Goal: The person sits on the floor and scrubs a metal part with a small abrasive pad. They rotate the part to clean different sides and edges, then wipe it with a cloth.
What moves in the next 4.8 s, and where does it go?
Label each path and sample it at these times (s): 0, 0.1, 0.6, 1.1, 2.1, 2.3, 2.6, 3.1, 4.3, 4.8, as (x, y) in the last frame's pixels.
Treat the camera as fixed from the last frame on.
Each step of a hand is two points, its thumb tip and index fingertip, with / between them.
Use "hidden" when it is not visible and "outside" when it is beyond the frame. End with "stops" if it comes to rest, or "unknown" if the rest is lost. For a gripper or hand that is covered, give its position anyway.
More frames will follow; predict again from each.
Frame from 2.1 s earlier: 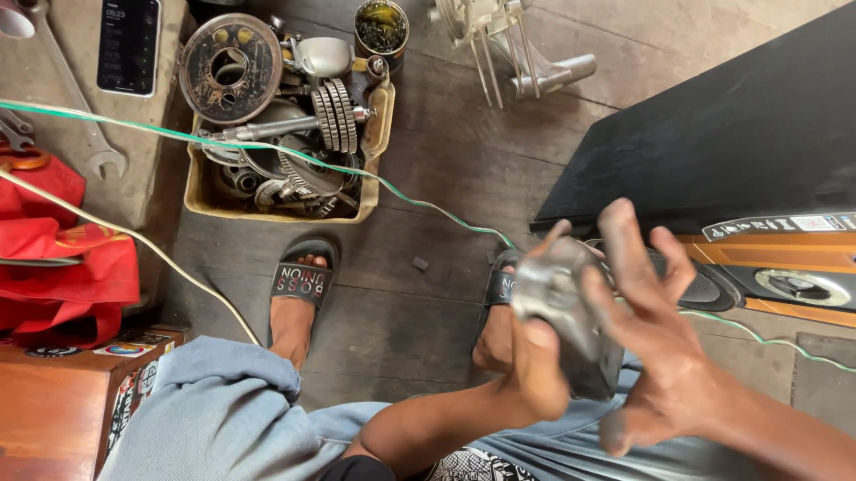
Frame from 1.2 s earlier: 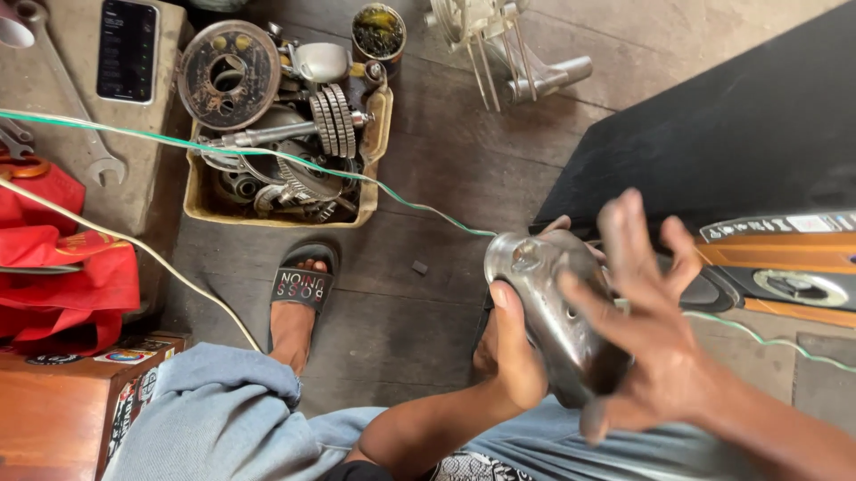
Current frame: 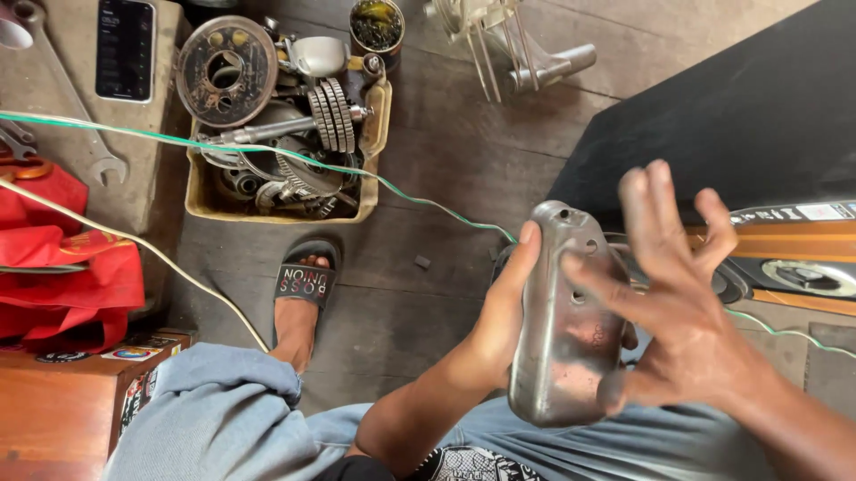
shiny metal cover with holes: (566, 315) (562, 314) (535, 286) (510, 281) (488, 272) (490, 285) (503, 285) (513, 284) (528, 292) (554, 307)
small grey abrasive pad: hidden hidden (534, 257) (518, 263) (485, 277) (488, 291) (504, 288) (520, 285) (543, 274) hidden
left hand: (526, 225)/(619, 257) (521, 220)/(608, 262) (463, 224)/(543, 211) (419, 241)/(486, 195) (386, 232)/(509, 192) (374, 241)/(487, 190) (403, 236)/(499, 198) (417, 233)/(509, 195) (446, 256)/(526, 208) (499, 240)/(573, 227)
right hand: (599, 402)/(560, 260) (602, 400)/(559, 274) (547, 401)/(532, 265) (530, 375)/(513, 271) outside/(369, 453) outside/(420, 472) (646, 433)/(648, 338) (570, 342)/(549, 258) (588, 477)/(537, 304) (587, 426)/(547, 268)

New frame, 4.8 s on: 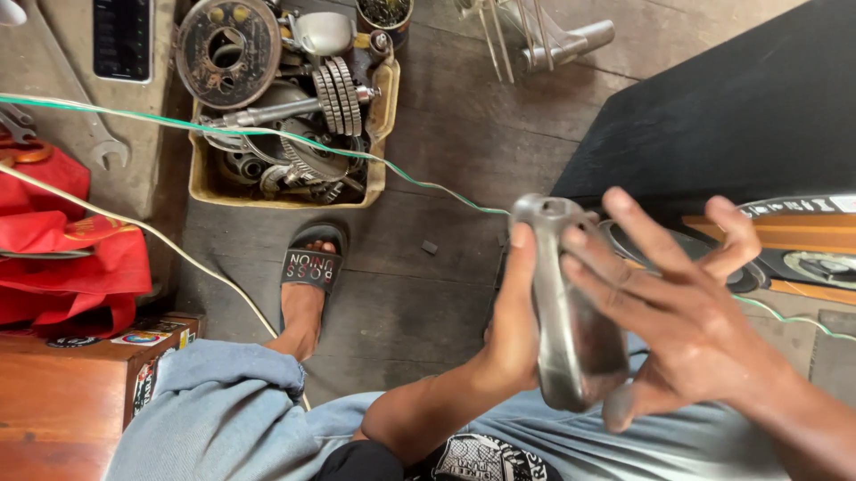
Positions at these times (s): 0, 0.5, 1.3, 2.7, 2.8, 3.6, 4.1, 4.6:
shiny metal cover with holes: (568, 305) (566, 295) (534, 274) (539, 279) (535, 277) (494, 278) (481, 281) (491, 297)
left hand: (512, 235)/(590, 221) (500, 227)/(582, 228) (457, 200)/(556, 198) (456, 204)/(561, 199) (450, 199)/(563, 195) (384, 248)/(468, 189) (360, 280)/(441, 195) (372, 331)/(450, 219)
right hand: (603, 433)/(562, 265) (611, 455)/(553, 287) outside/(538, 321) (593, 473)/(537, 341) (585, 420)/(553, 298) (573, 399)/(559, 289) (563, 417)/(552, 318) (569, 436)/(546, 328)

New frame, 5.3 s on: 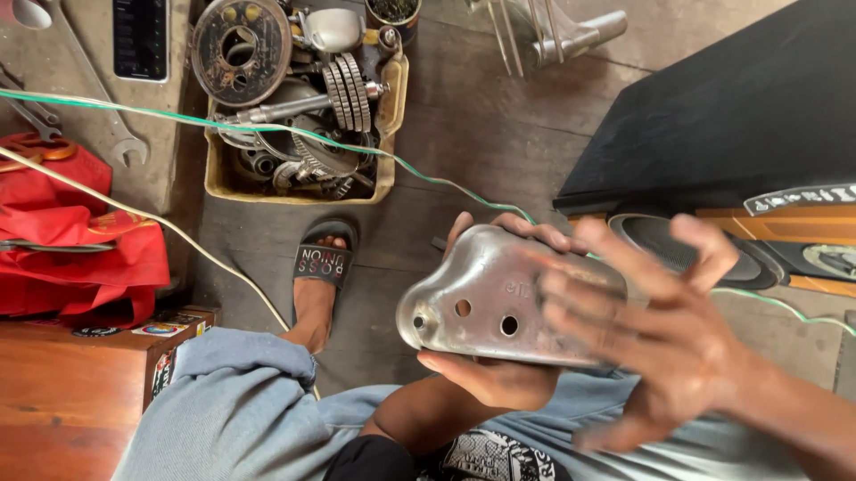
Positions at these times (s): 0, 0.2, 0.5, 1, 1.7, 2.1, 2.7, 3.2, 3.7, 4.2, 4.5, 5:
shiny metal cover with holes: (515, 298) (519, 297) (516, 292) (509, 292) (523, 297) (522, 290) (518, 279) (509, 274) (507, 272) (514, 269) (518, 272) (522, 274)
small grey abrasive pad: (546, 291) (545, 281) (539, 300) (530, 331) (542, 348) hidden hidden hidden (582, 305) (576, 313) (562, 345) (573, 339)
left hand: (390, 321)/(468, 203) (392, 322)/(468, 201) (390, 337)/(467, 211) (404, 341)/(478, 210) (407, 320)/(495, 204) (400, 302)/(500, 197) (396, 268)/(493, 178) (379, 262)/(480, 173) (386, 251)/(475, 178) (399, 241)/(484, 186) (410, 236)/(497, 190) (414, 235)/(499, 191)
right hand: (560, 437)/(541, 306) (553, 423)/(540, 297) (562, 458)/(534, 321) (556, 462)/(533, 345) (571, 470)/(548, 358) (608, 423)/(568, 305) (581, 430)/(566, 372) (585, 403)/(573, 341) (585, 378)/(588, 329) (574, 383)/(571, 334) (564, 405)/(565, 355) (579, 417)/(574, 351)

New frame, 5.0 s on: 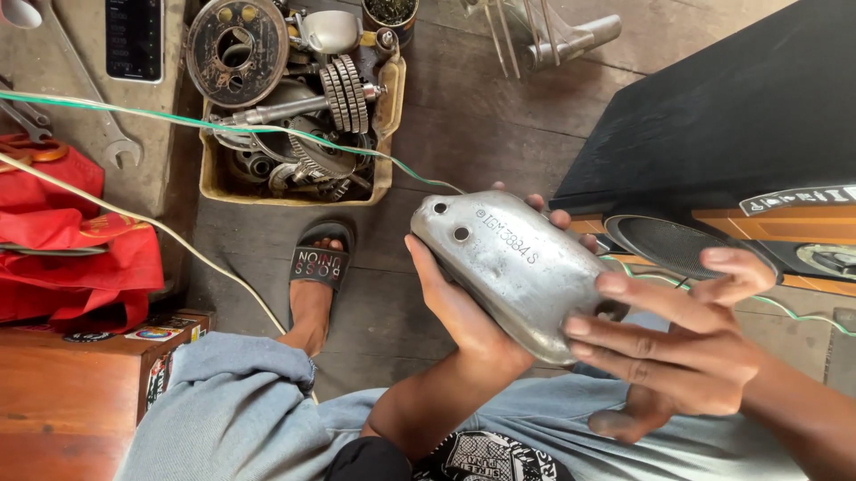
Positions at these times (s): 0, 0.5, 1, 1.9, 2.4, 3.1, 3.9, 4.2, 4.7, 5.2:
shiny metal cover with holes: (518, 273) (519, 274) (508, 273) (494, 274) (507, 277) (519, 279) (525, 279) (528, 283) (521, 276) (503, 266)
small grey abrasive pad: (570, 337) (566, 337) (568, 321) (587, 286) (593, 273) (605, 294) (609, 295) (585, 272) (583, 264) (587, 309)
left hand: (408, 235)/(493, 189) (410, 232)/(497, 192) (391, 246)/(474, 187) (375, 255)/(460, 184) (389, 242)/(476, 188) (413, 229)/(504, 191) (424, 224)/(522, 203) (422, 238)/(513, 207) (422, 227)/(515, 199) (408, 217)/(522, 199)
right hand: (577, 415)/(571, 349) (586, 427)/(567, 350) (603, 431)/(576, 343) (616, 387)/(586, 300) (630, 344)/(599, 288) (595, 341)/(603, 312) (602, 334)/(605, 308) (586, 329)/(587, 280) (579, 317)/(585, 270) (575, 327)/(575, 326)

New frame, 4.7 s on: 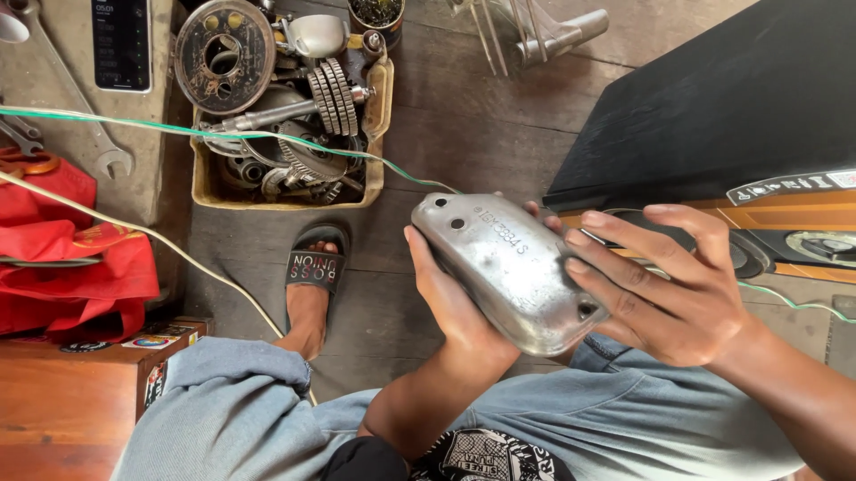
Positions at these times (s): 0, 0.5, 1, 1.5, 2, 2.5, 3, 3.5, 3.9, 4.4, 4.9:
shiny metal cover with holes: (510, 271) (490, 262) (486, 261) (491, 263) (498, 264) (505, 266) (501, 262) (503, 264) (506, 271) (525, 273) (532, 273)
small grey abrasive pad: (567, 257) (573, 301) (549, 308) (563, 318) (583, 305) (571, 326) (632, 314) (631, 247) (615, 267) (602, 306) (619, 323)
left hand: (410, 226)/(500, 195) (395, 216)/(505, 194) (391, 224)/(471, 190) (394, 227)/(473, 187) (399, 230)/(478, 186) (406, 226)/(494, 195) (404, 228)/(480, 188) (403, 225)/(481, 186) (394, 221)/(485, 173) (435, 193)/(544, 174) (455, 199)/(554, 179)
right hand: (565, 310)/(569, 262) (562, 320)/(562, 319) (563, 330)/(542, 328) (581, 335)/(554, 331) (595, 319)/(581, 308) (579, 320)/(567, 333) (623, 304)/(631, 310) (653, 256)/(655, 237) (624, 304)/(644, 270) (625, 359)/(618, 321) (632, 360)/(636, 341)

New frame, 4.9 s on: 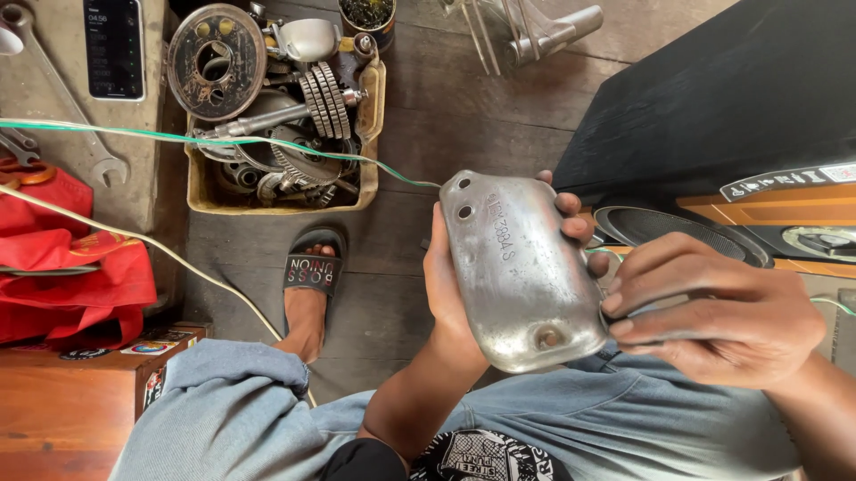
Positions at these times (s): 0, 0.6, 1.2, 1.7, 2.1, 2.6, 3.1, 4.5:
shiny metal cover with holes: (522, 270) (521, 268) (514, 267) (490, 262) (479, 264) (472, 265) stops
small grey abrasive pad: (609, 318) (612, 323) (610, 308) (599, 285) (571, 303) (564, 309) (561, 308) (570, 284)
left hand: (443, 197)/(541, 175) (432, 199)/(529, 176) (421, 206)/(518, 178) (385, 229)/(465, 179) (372, 237)/(454, 185) (361, 244)/(443, 186) stops
right hand: (621, 354)/(625, 336) (636, 346)/(625, 334) (631, 330)/(621, 316) (634, 313)/(610, 286) (594, 329)/(575, 305) (582, 329)/(565, 315) (577, 327)/(567, 313) (587, 310)/(575, 291)

